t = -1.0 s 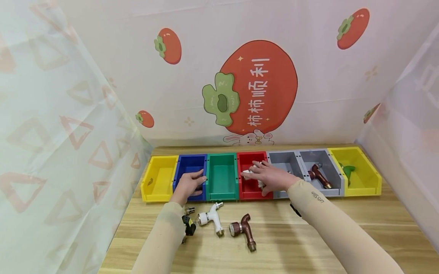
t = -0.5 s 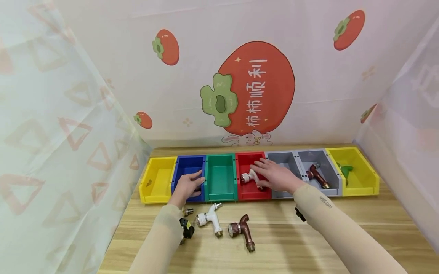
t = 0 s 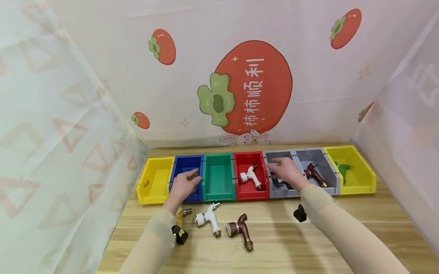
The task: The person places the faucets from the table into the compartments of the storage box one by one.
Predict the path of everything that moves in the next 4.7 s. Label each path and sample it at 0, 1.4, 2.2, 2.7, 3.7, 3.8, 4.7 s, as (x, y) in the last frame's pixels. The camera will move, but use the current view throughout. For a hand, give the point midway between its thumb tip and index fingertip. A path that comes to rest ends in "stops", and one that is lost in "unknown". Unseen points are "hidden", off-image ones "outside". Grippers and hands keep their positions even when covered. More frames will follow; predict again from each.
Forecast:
brown faucet: (241, 229) (244, 233) (240, 228) (240, 227) (232, 205) (231, 201) (220, 178)
left hand: (197, 174) (250, 240) (244, 234) (244, 234) (236, 212) (234, 207) (223, 183)
right hand: (266, 163) (264, 174) stops

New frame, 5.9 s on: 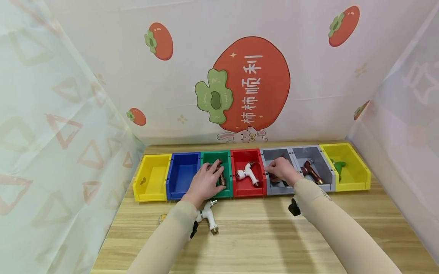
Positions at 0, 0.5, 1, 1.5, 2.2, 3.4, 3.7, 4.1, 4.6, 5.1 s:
white faucet with silver nozzle: (208, 215) (208, 215) (208, 215) (208, 215) (208, 215) (212, 218) (212, 219) (211, 219) (207, 207) (204, 189)
left hand: (221, 178) (220, 180) (215, 185) (213, 196) (216, 215) (214, 230) (213, 230) (211, 230) (207, 218) (204, 201)

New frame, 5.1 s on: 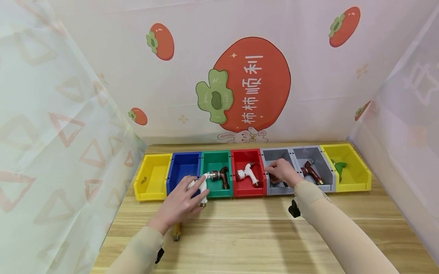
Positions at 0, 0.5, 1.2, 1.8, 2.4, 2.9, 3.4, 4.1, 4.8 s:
white faucet with silver nozzle: (201, 186) (197, 176) (194, 169) (189, 168) (187, 171) (188, 172) (190, 173) stops
left hand: (204, 200) (200, 190) (197, 180) (191, 178) (191, 181) (191, 182) (191, 182) (185, 191) (185, 220)

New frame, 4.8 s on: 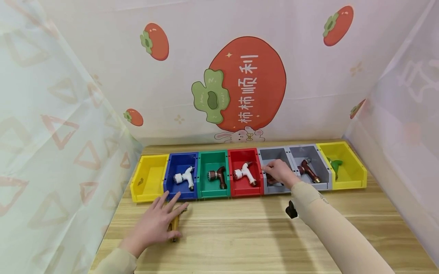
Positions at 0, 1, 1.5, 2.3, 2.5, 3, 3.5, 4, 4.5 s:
gold faucet: (175, 223) (174, 221) (171, 215) (163, 194) (160, 189) (152, 179) (152, 174) stops
left hand: (182, 220) (178, 232) (175, 227) (166, 205) (163, 198) (153, 189) (154, 183) stops

